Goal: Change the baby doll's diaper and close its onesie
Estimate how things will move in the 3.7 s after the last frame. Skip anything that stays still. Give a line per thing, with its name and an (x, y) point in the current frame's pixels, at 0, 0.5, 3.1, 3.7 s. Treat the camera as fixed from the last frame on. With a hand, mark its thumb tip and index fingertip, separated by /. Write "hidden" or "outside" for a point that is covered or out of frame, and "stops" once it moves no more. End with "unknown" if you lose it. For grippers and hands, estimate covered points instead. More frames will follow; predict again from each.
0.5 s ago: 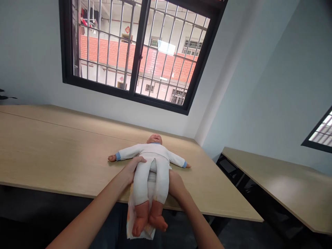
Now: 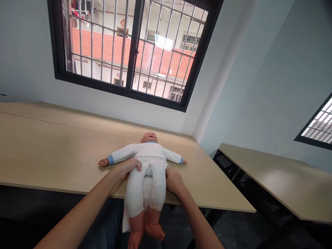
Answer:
white printed diaper: (140, 204) (144, 197) (147, 164) (148, 165)
right hand: (162, 177)/(163, 178) (165, 177)/(160, 177) (164, 155)/(165, 158) (163, 157)/(167, 154)

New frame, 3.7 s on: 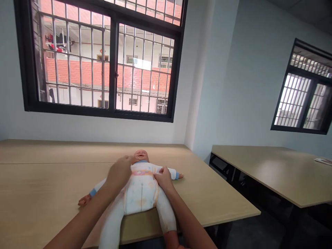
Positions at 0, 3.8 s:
white printed diaper: (141, 190) (140, 200)
left hand: (127, 166)/(133, 165) (156, 180)/(159, 179)
right hand: (157, 175)/(160, 171) (160, 183)/(161, 184)

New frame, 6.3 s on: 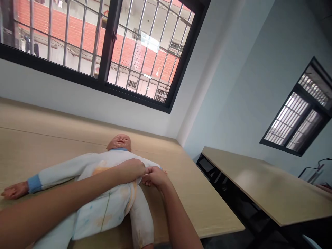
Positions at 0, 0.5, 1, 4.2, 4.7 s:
white printed diaper: (106, 204) (106, 206) (108, 206) (109, 196) (110, 195)

